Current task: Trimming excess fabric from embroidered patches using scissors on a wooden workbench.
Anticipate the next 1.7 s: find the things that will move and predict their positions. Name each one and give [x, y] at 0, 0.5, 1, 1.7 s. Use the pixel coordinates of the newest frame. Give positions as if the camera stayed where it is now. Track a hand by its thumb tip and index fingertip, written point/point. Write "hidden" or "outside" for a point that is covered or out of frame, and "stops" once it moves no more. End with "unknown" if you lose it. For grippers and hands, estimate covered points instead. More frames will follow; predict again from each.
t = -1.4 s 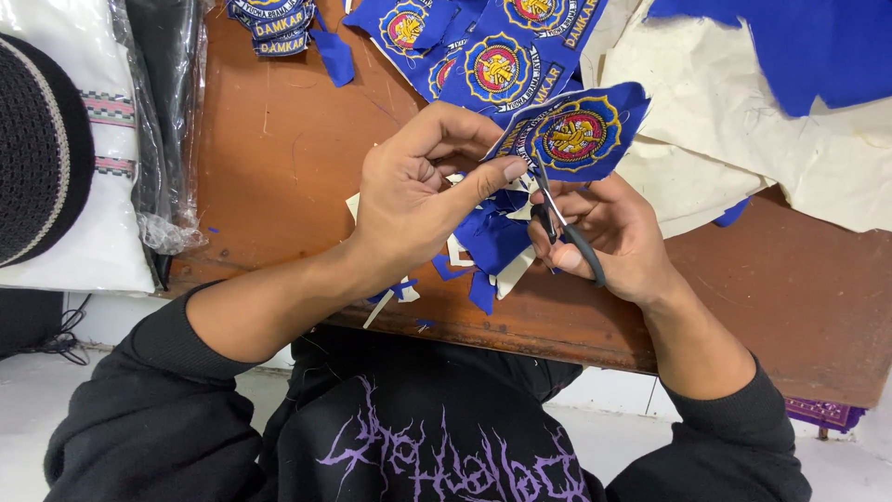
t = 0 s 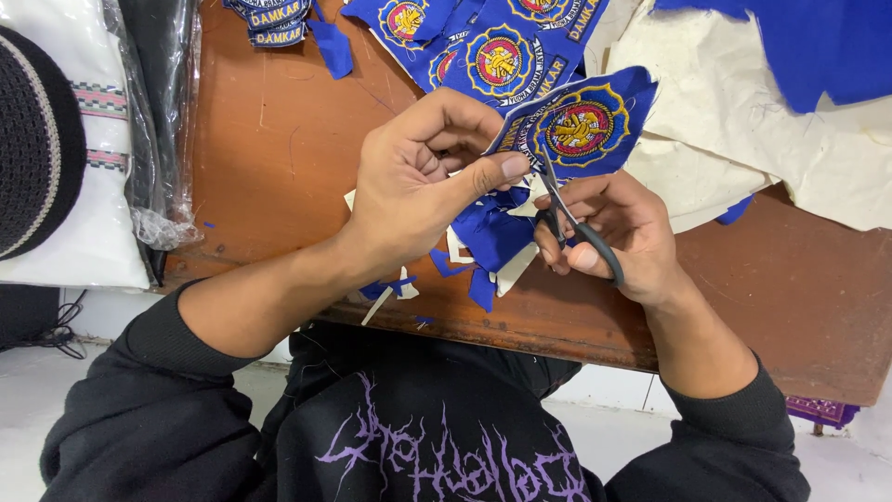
blue embroidered patch: [578, 127] [577, 127] [533, 129] [547, 126]
black-handled scissors: [569, 220] [567, 221] [543, 222] [572, 221]
left hand: [523, 169]/[498, 142] [519, 166]/[496, 139] [505, 128]/[505, 135] [517, 158]/[502, 168]
right hand: [570, 255]/[553, 206] [567, 258]/[552, 207] [534, 256]/[543, 210] [577, 247]/[554, 217]

